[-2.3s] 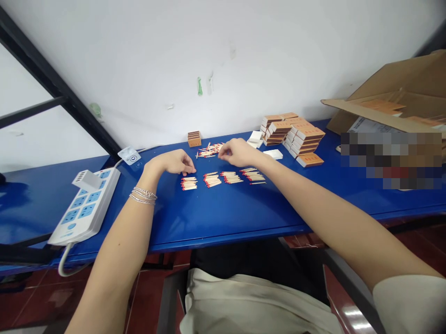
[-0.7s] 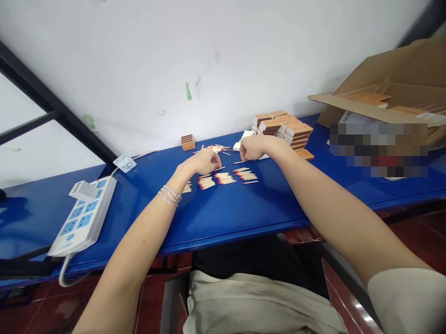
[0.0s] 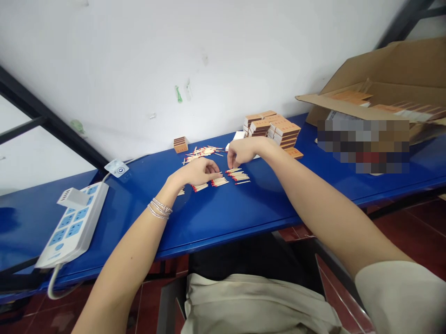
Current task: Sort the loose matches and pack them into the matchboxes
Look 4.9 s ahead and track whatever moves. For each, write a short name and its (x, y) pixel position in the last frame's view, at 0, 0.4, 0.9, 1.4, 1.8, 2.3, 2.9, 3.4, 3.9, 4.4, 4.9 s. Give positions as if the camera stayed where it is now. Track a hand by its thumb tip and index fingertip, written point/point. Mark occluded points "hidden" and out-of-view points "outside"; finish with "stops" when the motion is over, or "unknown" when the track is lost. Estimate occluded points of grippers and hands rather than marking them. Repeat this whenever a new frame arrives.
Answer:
red-tipped wooden match: hidden hidden (218, 155) (218, 157) (220, 158) (231, 167) (234, 171) hidden hidden hidden hidden
red-tipped wooden match: hidden hidden hidden hidden hidden (196, 159) (205, 163) (210, 165) (221, 174) (221, 174) hidden
left hand: (219, 178)/(219, 174) (224, 184)/(222, 177) (200, 166)/(201, 162) (192, 162)/(194, 160) (192, 161)/(196, 157) (190, 158)/(195, 157) (188, 164)/(196, 157) (202, 169)/(209, 167) (193, 164)/(197, 162) (192, 163)/(194, 164) (192, 160)/(195, 161)
right hand: (237, 170)/(230, 169) (237, 184)/(231, 172) (222, 158)/(223, 154) (226, 155)/(224, 156) (229, 155)/(225, 156) (242, 164)/(237, 165) (229, 164)/(225, 164) (218, 161)/(217, 161) (228, 160)/(226, 160) (226, 163)/(224, 163) (221, 176)/(220, 170)

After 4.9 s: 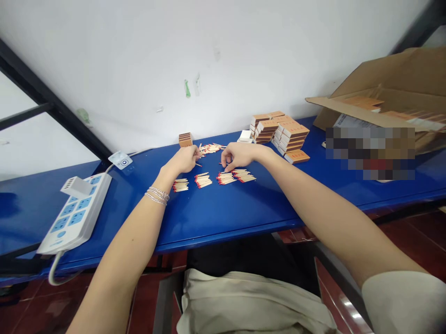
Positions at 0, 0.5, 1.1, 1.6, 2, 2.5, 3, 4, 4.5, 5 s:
red-tipped wooden match: (222, 164) (223, 163) (204, 170) (202, 173) (202, 173) hidden hidden hidden hidden hidden
red-tipped wooden match: (199, 165) (198, 165) (197, 165) (197, 164) (197, 154) (182, 175) (183, 180) hidden hidden hidden
red-tipped wooden match: hidden hidden hidden hidden hidden hidden hidden hidden (204, 157) (217, 159)
left hand: (196, 157)/(199, 158) (193, 163)/(197, 162) (188, 167)/(195, 167) (191, 165)/(194, 168) (194, 156)/(197, 156) (181, 150)/(182, 149) (179, 156)/(183, 151) (191, 163)/(192, 163) (195, 159)/(197, 159) (199, 162)/(200, 163)
right hand: (225, 173)/(224, 168) (226, 166)/(224, 164) (212, 168)/(203, 171) (200, 166)/(200, 163) (201, 161)/(199, 160) (189, 176)/(183, 180) (190, 160)/(191, 159) (215, 154)/(211, 154) (203, 159)/(203, 159) (225, 159)/(222, 160)

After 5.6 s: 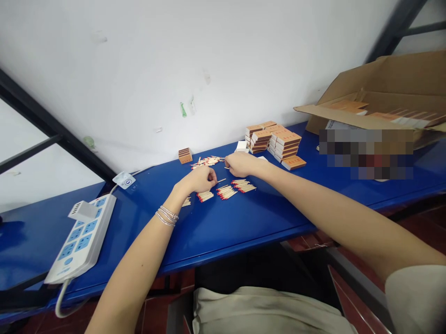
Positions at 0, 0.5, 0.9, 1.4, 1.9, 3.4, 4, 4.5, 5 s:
red-tipped wooden match: (228, 168) (231, 167) (232, 173) (239, 180) (239, 180) (239, 180) (239, 180) hidden hidden
red-tipped wooden match: hidden hidden hidden hidden (224, 162) (229, 171) (226, 169) (214, 176) (217, 175)
left hand: (212, 183)/(215, 184) (210, 176)/(212, 178) (212, 179)/(214, 181) (218, 184)/(224, 186) (216, 180)/(218, 182) (202, 173)/(199, 168) (198, 172)/(199, 168) (209, 176)/(212, 177) (210, 177)/(213, 178)
right hand: (231, 168)/(228, 168) (235, 170)/(231, 170) (233, 172)/(232, 172) (236, 175)/(234, 176) (227, 160)/(228, 161) (233, 171)/(233, 171) (228, 170)/(225, 169) (216, 177)/(215, 177) (221, 171)/(221, 172)

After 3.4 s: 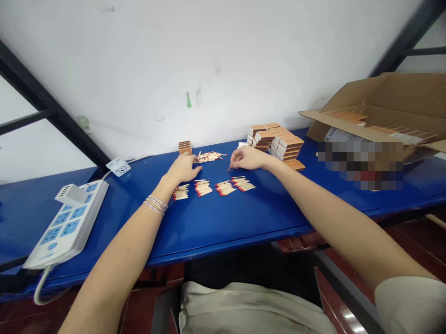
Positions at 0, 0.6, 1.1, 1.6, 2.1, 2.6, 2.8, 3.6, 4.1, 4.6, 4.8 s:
red-tipped wooden match: (229, 168) (226, 165) (214, 171) (217, 171) (216, 174) (212, 171) (214, 171) hidden hidden hidden hidden
red-tipped wooden match: hidden hidden (210, 170) (215, 168) (212, 168) (210, 168) (209, 167) (209, 167) (204, 169) (195, 171) (196, 170)
left hand: (201, 167)/(199, 162) (197, 166)/(199, 163) (209, 171)/(212, 172) (209, 172)/(212, 173) (205, 171)/(208, 172) (204, 171)/(206, 172) (201, 170)/(205, 172) (204, 171)/(202, 171) (201, 169)/(202, 170) (191, 171)/(192, 172) (193, 169)/(194, 171)
right hand: (233, 168)/(233, 168) (228, 166)/(225, 165) (215, 173)/(214, 173) (221, 167)/(221, 168) (222, 173)/(222, 175) (217, 171)/(215, 172) (219, 170)/(216, 172) (214, 164)/(207, 160) (208, 171)/(209, 169) (203, 172)/(202, 172) (203, 168)/(200, 168)

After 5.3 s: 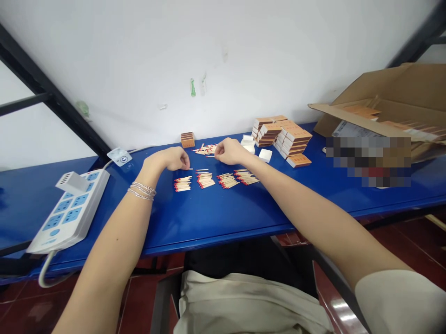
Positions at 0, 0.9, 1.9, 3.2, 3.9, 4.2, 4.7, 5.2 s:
red-tipped wooden match: hidden hidden (213, 156) (216, 163) (221, 171) stops
red-tipped wooden match: hidden hidden hidden hidden (196, 152) (195, 157) (211, 145) (237, 163)
left hand: (185, 170)/(187, 170) (197, 159)/(199, 152) (189, 162)/(192, 163) (214, 165)/(214, 169) (194, 156)/(196, 156) (193, 156)/(193, 158) (213, 145)/(211, 146) (217, 168)/(222, 173)
right hand: (219, 159)/(216, 159) (221, 156)/(218, 156) (221, 158)/(218, 159) (224, 153)/(219, 152) (225, 156)/(219, 155) (224, 156)/(219, 155) (211, 145)/(209, 144) (243, 162)/(236, 163)

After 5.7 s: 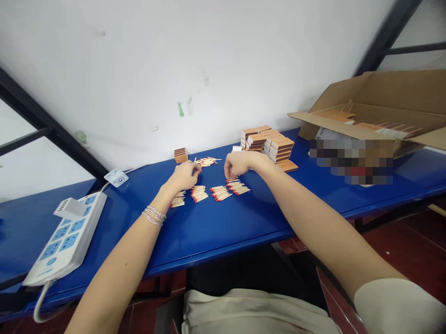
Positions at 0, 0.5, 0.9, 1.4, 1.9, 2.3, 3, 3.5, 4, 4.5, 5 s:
red-tipped wooden match: hidden hidden hidden hidden (213, 175) (213, 175) (219, 185) (218, 185) (218, 185) hidden hidden
red-tipped wooden match: hidden hidden hidden hidden hidden (217, 163) (229, 178) (230, 176) (232, 177) hidden hidden
red-tipped wooden match: hidden hidden hidden hidden hidden hidden hidden (195, 162) (195, 162) (194, 177) (183, 186)
left hand: (198, 173)/(201, 172) (190, 171)/(195, 166) (189, 171)/(193, 169) (194, 172)/(196, 170) (199, 172)/(201, 171) (207, 177)/(211, 177) (213, 185)/(216, 187) (199, 173)/(199, 171) (197, 172)/(197, 172) (192, 176)/(192, 179) (181, 187)/(181, 189)
right hand: (235, 178)/(229, 180) (214, 164)/(215, 160) (210, 167)/(210, 166) (216, 165)/(214, 168) (213, 162)/(207, 162) (219, 167)/(216, 166) (231, 176)/(226, 177) (233, 174)/(226, 175) (235, 173)/(228, 176) (212, 172)/(207, 172) (205, 170)/(204, 173)

